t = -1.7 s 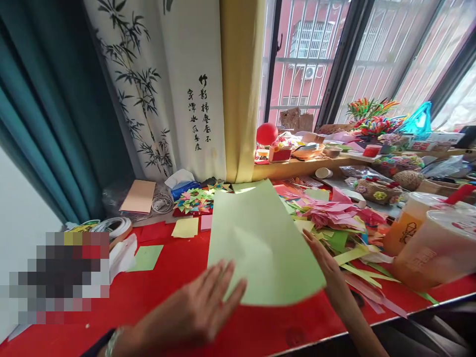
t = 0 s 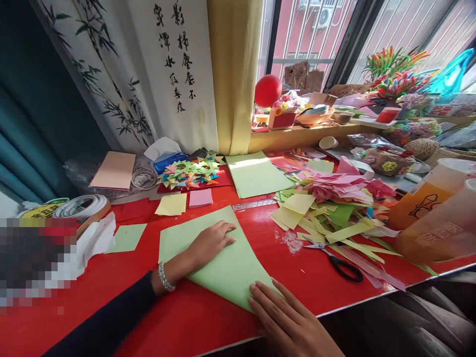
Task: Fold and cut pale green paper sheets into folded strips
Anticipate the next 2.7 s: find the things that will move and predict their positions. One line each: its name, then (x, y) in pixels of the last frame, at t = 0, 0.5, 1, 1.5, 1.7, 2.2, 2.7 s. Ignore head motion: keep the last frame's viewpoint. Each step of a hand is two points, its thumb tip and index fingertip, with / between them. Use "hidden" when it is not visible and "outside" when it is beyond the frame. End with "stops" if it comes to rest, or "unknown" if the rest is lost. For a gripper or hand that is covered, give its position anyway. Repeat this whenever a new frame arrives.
left hand: (234, 237)/(238, 230) (235, 234)/(237, 227) (235, 235)/(237, 227) (236, 235)/(238, 228) (236, 235)/(237, 228) (236, 243)/(243, 241) (239, 259)/(246, 243)
right hand: (264, 324)/(248, 301) (262, 322)/(249, 298) (261, 328)/(246, 302) (260, 330)/(246, 304) (260, 330)/(247, 304) (257, 336)/(246, 305) (307, 314)/(285, 291)

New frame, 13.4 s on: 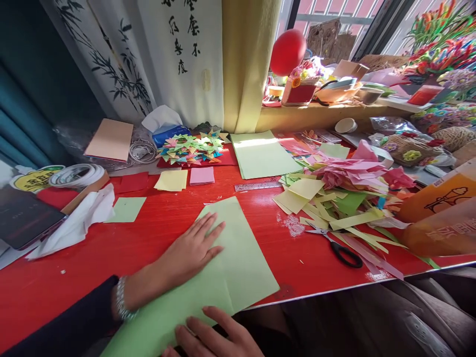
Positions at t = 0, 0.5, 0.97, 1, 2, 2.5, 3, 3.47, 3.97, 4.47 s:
large pale green paper sheet: (212, 278) (211, 266) (210, 264) (210, 264) (205, 267) (206, 269) (202, 245) (204, 229) (202, 230) (202, 233)
left hand: (219, 247)/(222, 223) (221, 231)/(225, 209) (218, 228)/(226, 211) (218, 229)/(225, 212) (109, 317)/(132, 283) (109, 202)/(126, 186) (115, 149)/(115, 153) (114, 143)/(106, 151) (117, 153)/(123, 154) (119, 155)/(125, 158)
right hand: (180, 351)/(176, 341) (250, 243)/(238, 232) (218, 201)/(213, 180) (218, 201)/(213, 180) (209, 219)/(209, 195) (213, 218)/(199, 199) stops

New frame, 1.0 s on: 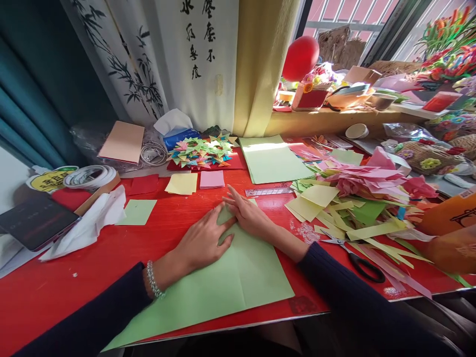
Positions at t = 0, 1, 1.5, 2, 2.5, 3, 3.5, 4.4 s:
large pale green paper sheet: (223, 273) (218, 275) (220, 278) (215, 252) (217, 236) (215, 237) (215, 240) (215, 242)
left hand: (231, 236)/(238, 218) (119, 325)/(143, 290) (124, 205)/(140, 189) (128, 151)/(127, 155) (127, 146)/(119, 153) (130, 155)/(135, 156) (131, 158)/(136, 161) (121, 154)/(125, 149)
right hand: (231, 207)/(226, 185) (222, 225)/(220, 200) (226, 224)/(213, 204) stops

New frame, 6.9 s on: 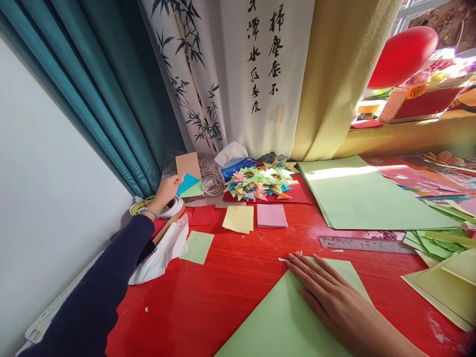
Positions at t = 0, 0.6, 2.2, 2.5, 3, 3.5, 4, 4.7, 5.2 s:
large pale green paper sheet: (287, 320) hidden outside outside outside outside (292, 346) (290, 352) (288, 355)
pink patterned ruler: (364, 243) (364, 243) (364, 243) (364, 243) (348, 246) (353, 239) (351, 326) outside outside
left hand: (183, 180)/(185, 182) (196, 192)/(199, 184) outside/(256, 347) outside outside (308, 301)/(290, 263) (301, 283)/(293, 261) outside/(292, 309) outside/(336, 301)

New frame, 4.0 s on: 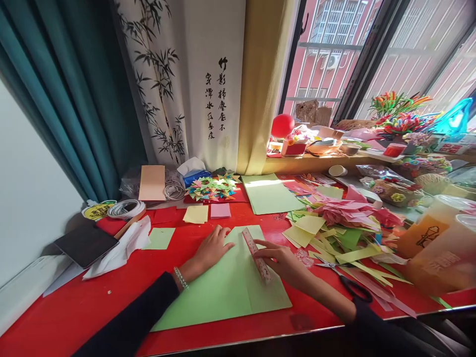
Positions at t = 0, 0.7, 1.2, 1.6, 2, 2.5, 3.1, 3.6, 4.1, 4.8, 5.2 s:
large pale green paper sheet: (229, 283) (227, 283) (226, 287) (226, 287) (226, 287) (226, 287) (235, 282) (230, 223) (233, 227) stops
pink patterned ruler: (256, 255) (252, 273) (254, 273) (256, 270) (269, 246) (204, 237) (199, 239) hidden hidden hidden hidden
black-handled scissors: (347, 283) (347, 283) (349, 281) (342, 273) (342, 268) (331, 260) (334, 293) (294, 288) (282, 285) stops
left hand: (235, 242)/(232, 233) (224, 281)/(229, 256) (259, 268)/(252, 249) (247, 257)/(256, 253) (257, 237)/(257, 237) (196, 238)/(195, 235) (220, 266)/(214, 262) (220, 232)/(215, 227) (219, 238)/(216, 233) stops
right hand: (265, 257)/(252, 259) (288, 281)/(279, 264) (362, 291)/(353, 280) (355, 286)/(344, 266) (348, 274)/(335, 262) (341, 267)/(326, 252) (333, 307)/(315, 275) (292, 301)/(274, 282) (278, 294)/(264, 281) (275, 294)/(263, 283) (274, 293)/(261, 285)

